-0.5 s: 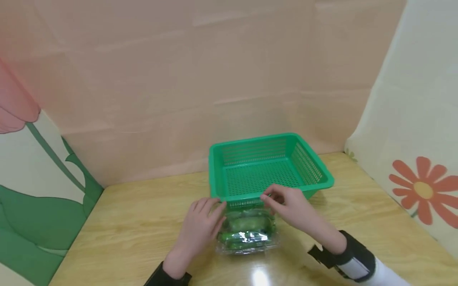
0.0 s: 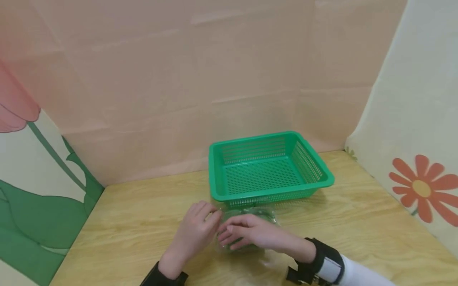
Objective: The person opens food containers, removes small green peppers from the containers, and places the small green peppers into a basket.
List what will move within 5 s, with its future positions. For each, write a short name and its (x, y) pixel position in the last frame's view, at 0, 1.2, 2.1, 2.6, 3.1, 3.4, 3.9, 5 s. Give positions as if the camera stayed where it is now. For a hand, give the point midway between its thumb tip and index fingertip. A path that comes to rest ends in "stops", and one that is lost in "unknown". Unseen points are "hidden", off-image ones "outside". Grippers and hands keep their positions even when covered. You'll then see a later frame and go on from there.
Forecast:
left hand: (232, 217) (230, 244) (232, 251) (230, 249) (230, 249) (229, 250) (249, 241) (295, 239)
right hand: (234, 231) (221, 265) (229, 254) (231, 254) (230, 255) (233, 259) (260, 260) (292, 239)

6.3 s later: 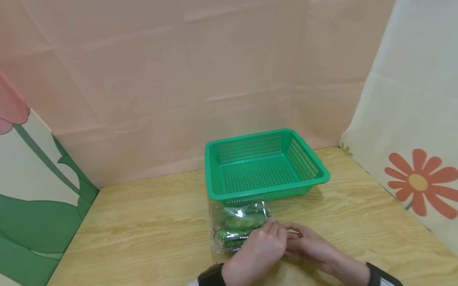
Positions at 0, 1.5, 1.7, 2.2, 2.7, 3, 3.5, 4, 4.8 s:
clear plastic clamshell container: (243, 226) (258, 231) (264, 232) (273, 235) (280, 240) (281, 239) (277, 239) (271, 241) (261, 242)
left hand: (289, 233) (281, 229) (286, 226) (287, 215) (279, 208) (269, 206) (249, 209) (230, 220) (208, 244)
right hand: (291, 235) (301, 227) (305, 224) (310, 216) (313, 211) (312, 209) (308, 205) (301, 202) (295, 201)

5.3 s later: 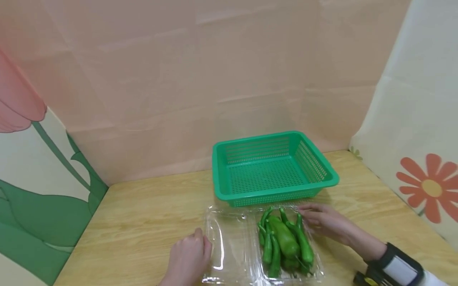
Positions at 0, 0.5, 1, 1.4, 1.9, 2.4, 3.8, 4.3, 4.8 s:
left hand: (214, 243) (214, 234) (215, 233) (217, 241) (219, 245) (238, 237) (270, 235) stops
right hand: (311, 210) (308, 203) (304, 201) (304, 201) (304, 201) (304, 201) (305, 200) (309, 203) (306, 213)

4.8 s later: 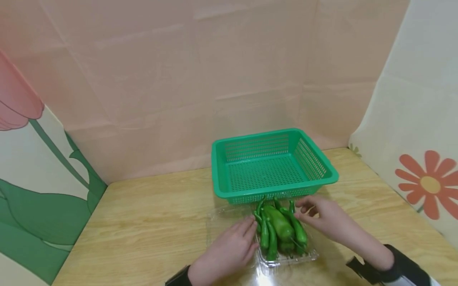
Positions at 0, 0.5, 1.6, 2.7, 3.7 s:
slender green pepper: (298, 226) (298, 228) (299, 224) (294, 198) (253, 155)
right hand: (306, 211) (303, 219) (304, 214) (300, 186) (261, 147)

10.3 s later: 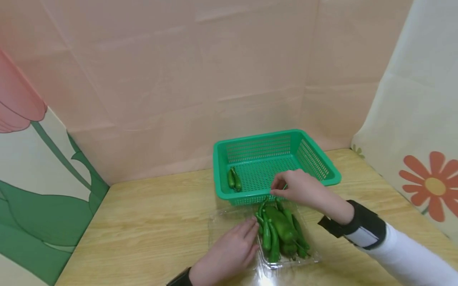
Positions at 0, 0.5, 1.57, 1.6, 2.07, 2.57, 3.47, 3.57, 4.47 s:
large plump green pepper: (282, 225) (282, 225) (282, 225) (282, 225) (280, 225) (281, 225) (285, 224) (286, 224) (293, 214)
right hand: (283, 193) (288, 209) (289, 219) (289, 219) (289, 222) (288, 221) (289, 218) (291, 216) (296, 206)

